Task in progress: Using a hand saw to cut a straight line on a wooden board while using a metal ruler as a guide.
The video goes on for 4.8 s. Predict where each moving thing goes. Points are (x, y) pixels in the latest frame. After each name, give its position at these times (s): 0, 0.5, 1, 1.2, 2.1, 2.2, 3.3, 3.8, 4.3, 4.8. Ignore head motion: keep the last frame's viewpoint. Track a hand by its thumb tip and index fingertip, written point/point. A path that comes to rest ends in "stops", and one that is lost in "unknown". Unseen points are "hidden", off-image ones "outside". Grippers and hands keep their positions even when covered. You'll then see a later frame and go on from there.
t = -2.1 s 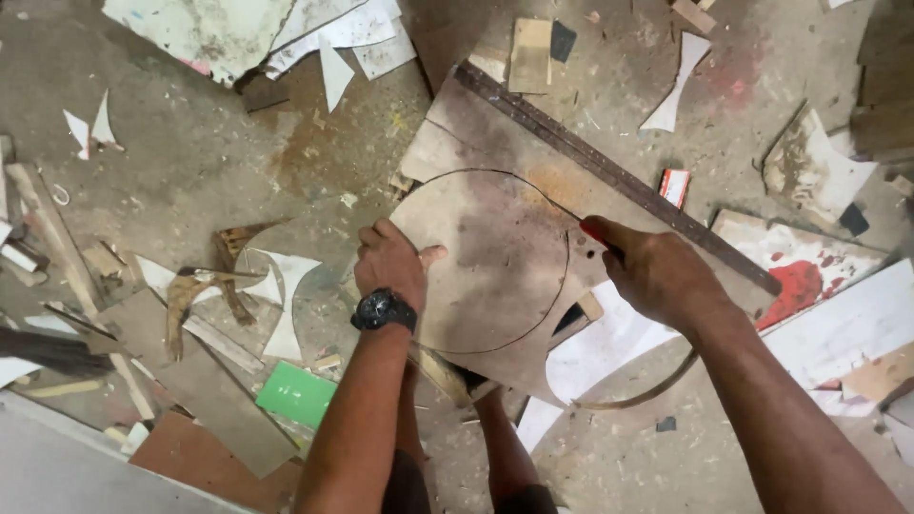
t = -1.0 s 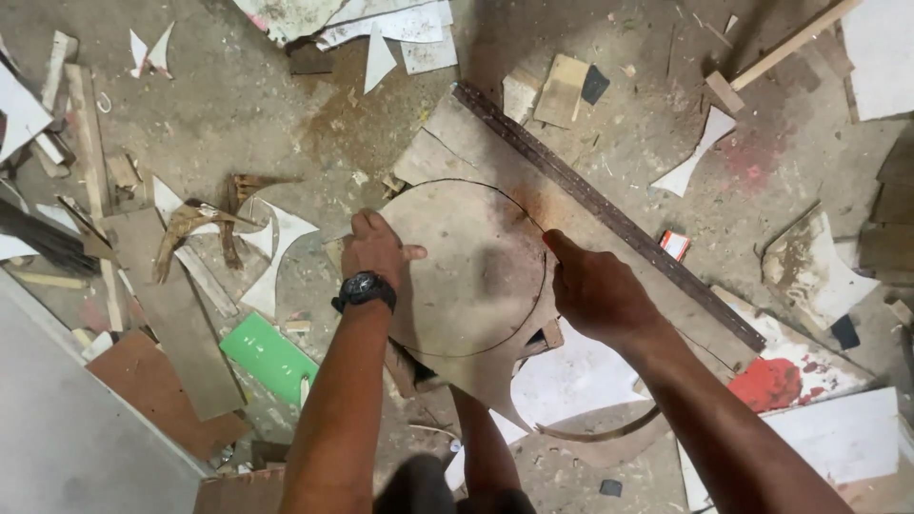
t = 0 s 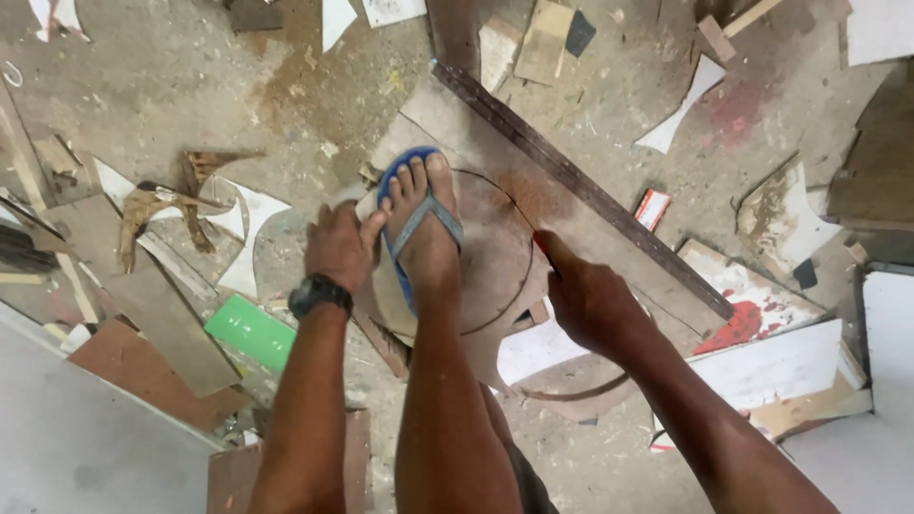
hand saw with red and black handle: (537, 234) (540, 241) (522, 226) (525, 228) (519, 234) (533, 255) (502, 216) (563, 293) (539, 263) (518, 224)
left hand: (381, 212)/(346, 201) (360, 195)/(357, 194) (360, 192)/(354, 191) (364, 187)/(350, 191) (353, 184)/(356, 179) stops
right hand: (557, 279)/(540, 240) (567, 286)/(548, 246) (547, 272)/(529, 229) (546, 275)/(535, 230) (545, 283)/(527, 235) (559, 315)/(546, 259) (517, 253)/(509, 215) (588, 350)/(576, 298) (559, 318)/(549, 264) (539, 281)/(525, 233)

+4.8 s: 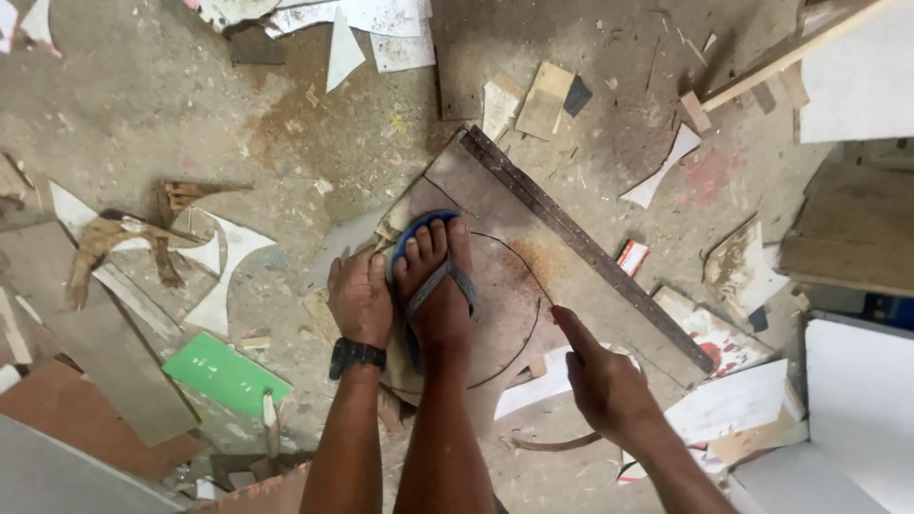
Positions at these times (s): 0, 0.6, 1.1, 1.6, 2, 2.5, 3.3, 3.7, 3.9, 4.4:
hand saw with red and black handle: (553, 307) (546, 294) (549, 293) (612, 392) (554, 298) (549, 294) (561, 311) (556, 304) (559, 298) (538, 278)
right hand: (578, 367)/(560, 315) (570, 347)/(554, 296) (582, 354)/(564, 304) (643, 457)/(624, 395) (579, 352)/(560, 301) (569, 338)/(551, 292) (591, 364)/(569, 316) (588, 349)/(559, 300) (579, 346)/(560, 298) (565, 321)/(544, 278)

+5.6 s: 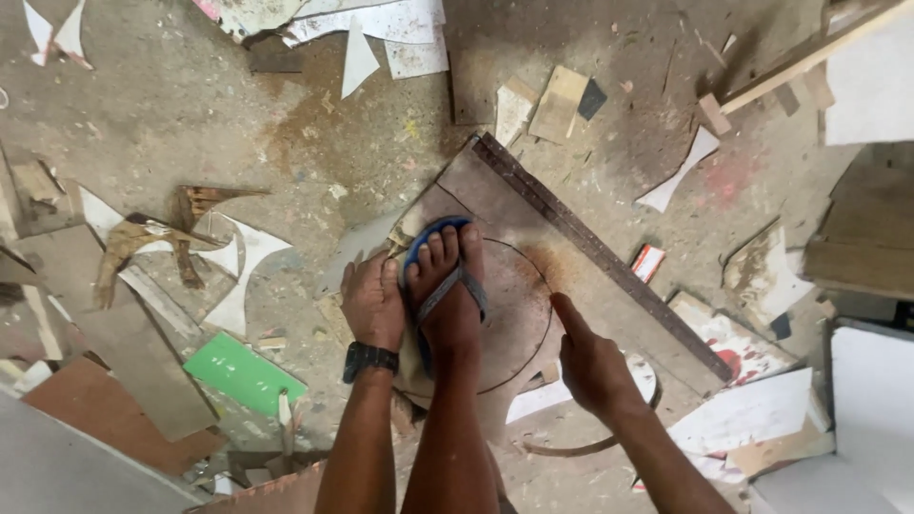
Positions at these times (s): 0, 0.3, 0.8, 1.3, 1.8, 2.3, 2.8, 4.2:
hand saw with red and black handle: (554, 297) (578, 341) (555, 304) (559, 311) (604, 372) (601, 373) (565, 316) (569, 328)
right hand: (573, 345)/(556, 300) (601, 406)/(589, 348) (581, 354)/(561, 308) (576, 355)/(563, 304) (631, 438)/(616, 379) (633, 448)/(616, 384) (580, 356)/(569, 312) (590, 380)/(583, 334)

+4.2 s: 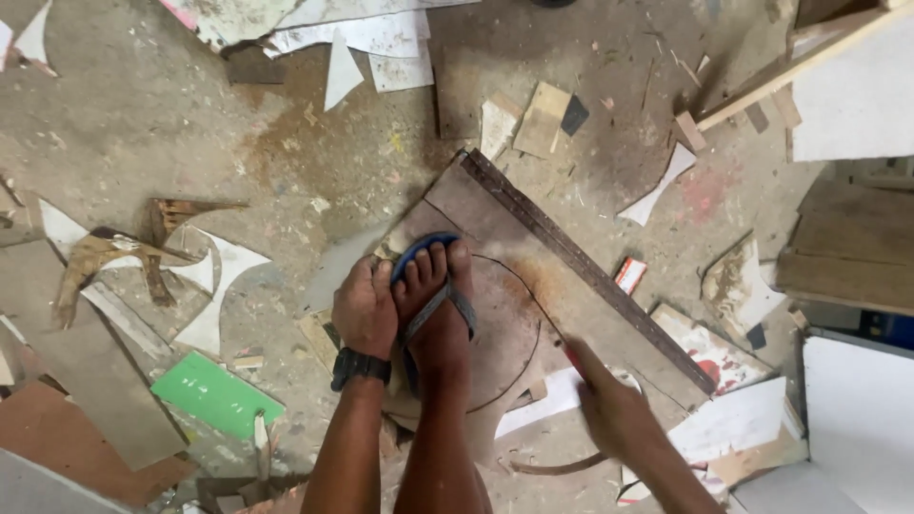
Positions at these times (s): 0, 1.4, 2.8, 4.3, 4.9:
hand saw with red and black handle: (563, 340) (555, 316) (607, 414) (601, 385) (607, 400)
left hand: (384, 262)/(380, 261) (416, 257)/(404, 260) (388, 258)/(382, 266) stops
right hand: (585, 393)/(576, 346) (564, 356)/(556, 312) (625, 469)/(633, 469) (622, 435)/(624, 433) (628, 461)/(633, 459)

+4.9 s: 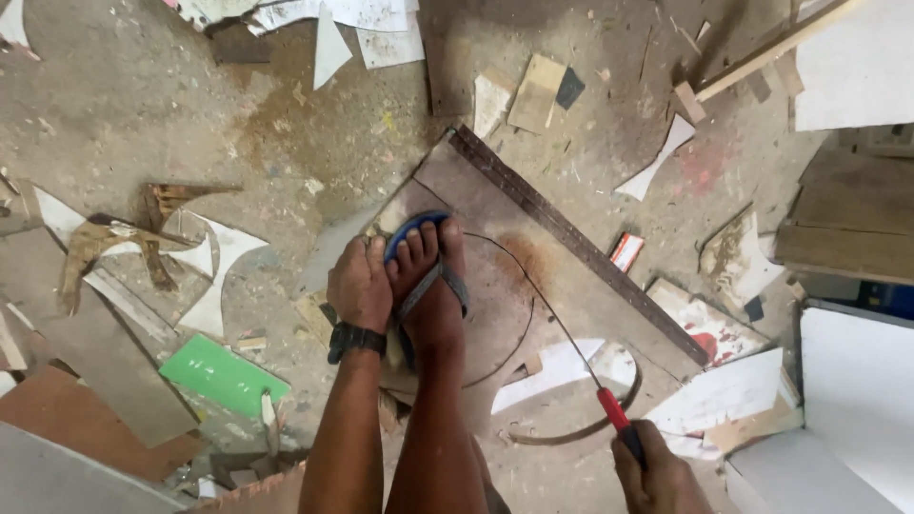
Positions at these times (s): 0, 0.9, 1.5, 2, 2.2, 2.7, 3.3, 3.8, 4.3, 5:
hand saw with red and black handle: (594, 378) (560, 350) (548, 329) (550, 321) (547, 312) (544, 310) (584, 377) (544, 302) (536, 306) (544, 327)
right hand: (614, 436)/(619, 435) (570, 390)/(578, 404) (561, 363)/(571, 379) (572, 376)/(577, 386) (550, 347)/(559, 361) (557, 343)/(570, 361) (553, 425)/(559, 424) (556, 339)/(565, 357) (544, 340)/(547, 352) (555, 363)/(568, 377)

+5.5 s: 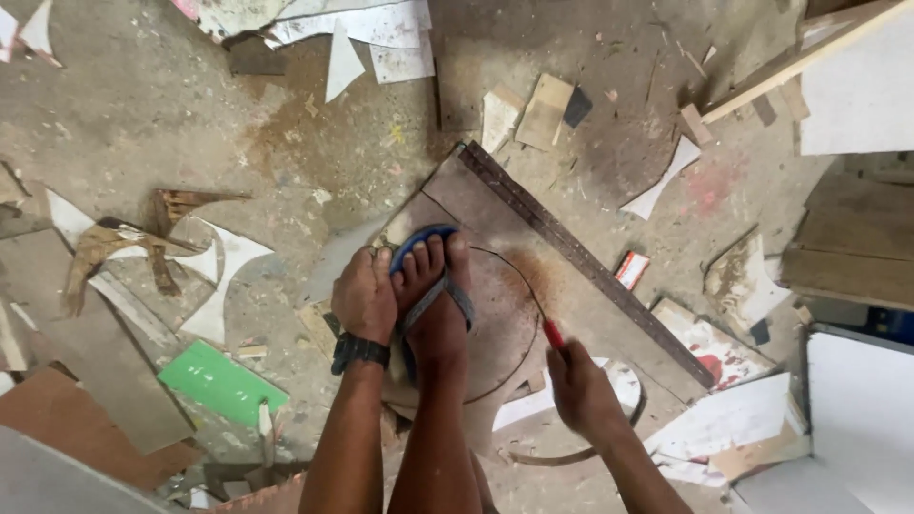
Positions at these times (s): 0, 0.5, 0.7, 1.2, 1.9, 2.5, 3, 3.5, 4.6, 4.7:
hand saw with red and black handle: (550, 327) (556, 328) (558, 328) (563, 343) (558, 316) (555, 316) (614, 416) (556, 325) (572, 365) (604, 404)

